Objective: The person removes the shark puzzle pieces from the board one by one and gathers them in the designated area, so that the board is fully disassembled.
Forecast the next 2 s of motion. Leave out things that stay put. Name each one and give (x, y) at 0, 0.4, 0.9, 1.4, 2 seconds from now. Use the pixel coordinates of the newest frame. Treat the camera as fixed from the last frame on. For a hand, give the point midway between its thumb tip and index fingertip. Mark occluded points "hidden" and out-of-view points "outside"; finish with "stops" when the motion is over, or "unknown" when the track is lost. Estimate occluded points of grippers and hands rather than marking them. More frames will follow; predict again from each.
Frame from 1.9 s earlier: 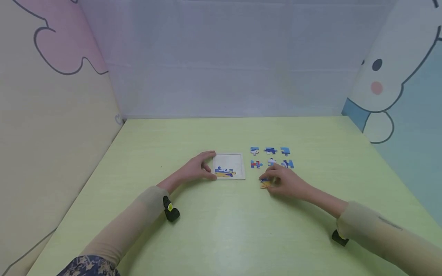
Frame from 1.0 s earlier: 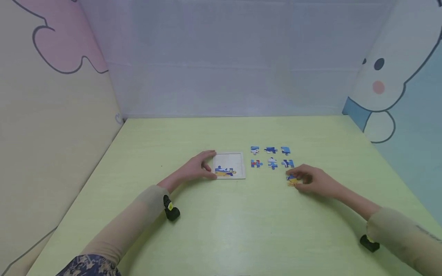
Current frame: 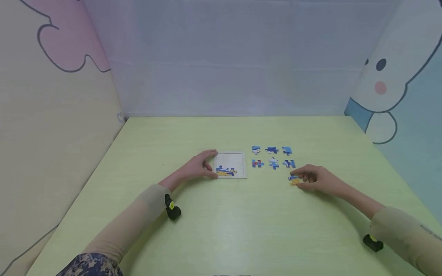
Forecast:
right hand: (293, 180) (296, 181) (296, 181) (296, 181) (286, 175)

